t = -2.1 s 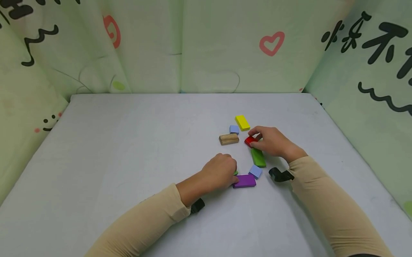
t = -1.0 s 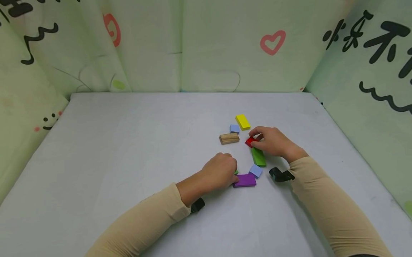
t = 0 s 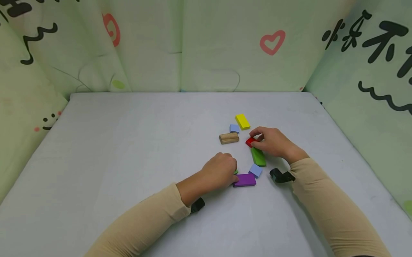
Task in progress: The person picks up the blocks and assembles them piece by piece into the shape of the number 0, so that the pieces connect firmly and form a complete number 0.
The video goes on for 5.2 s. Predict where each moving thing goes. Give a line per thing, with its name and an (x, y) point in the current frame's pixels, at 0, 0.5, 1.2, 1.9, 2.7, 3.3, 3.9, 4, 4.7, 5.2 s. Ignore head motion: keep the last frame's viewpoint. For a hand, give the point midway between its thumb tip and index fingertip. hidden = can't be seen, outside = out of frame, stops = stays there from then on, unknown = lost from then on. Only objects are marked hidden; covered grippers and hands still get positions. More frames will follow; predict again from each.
left hand: (240, 177) (240, 176) (241, 176) (240, 176) (241, 176) (241, 176) (241, 175) (241, 173) (239, 154) (235, 144)

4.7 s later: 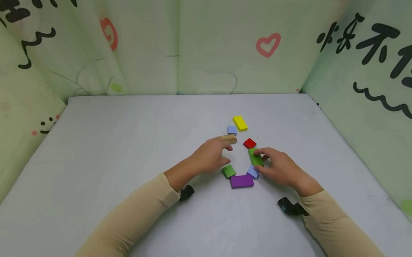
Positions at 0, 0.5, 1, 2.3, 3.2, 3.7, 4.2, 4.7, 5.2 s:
left hand: (236, 156) (233, 145) (230, 141) (230, 143) stops

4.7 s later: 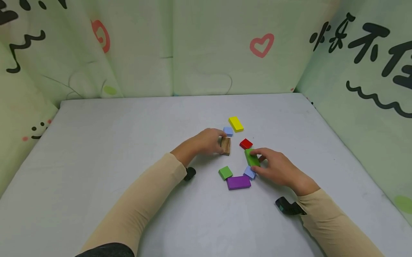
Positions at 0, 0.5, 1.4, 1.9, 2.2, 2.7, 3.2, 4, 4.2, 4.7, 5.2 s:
natural wood rectangular block: (225, 146) (225, 146) (225, 147) (224, 146) (222, 148) (222, 149) (222, 152) (221, 154) stops
left hand: (230, 144) (229, 144) (228, 145) (228, 145) (226, 146) (226, 148) (226, 150) (224, 153) stops

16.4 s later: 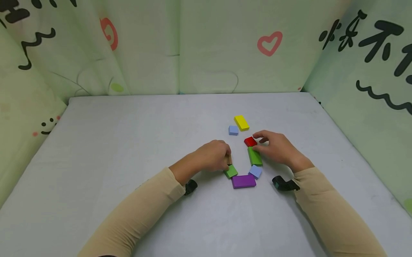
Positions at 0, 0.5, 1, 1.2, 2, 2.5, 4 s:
left hand: (233, 161) (234, 161) (234, 161) (233, 161) (234, 159) (237, 148) (237, 128)

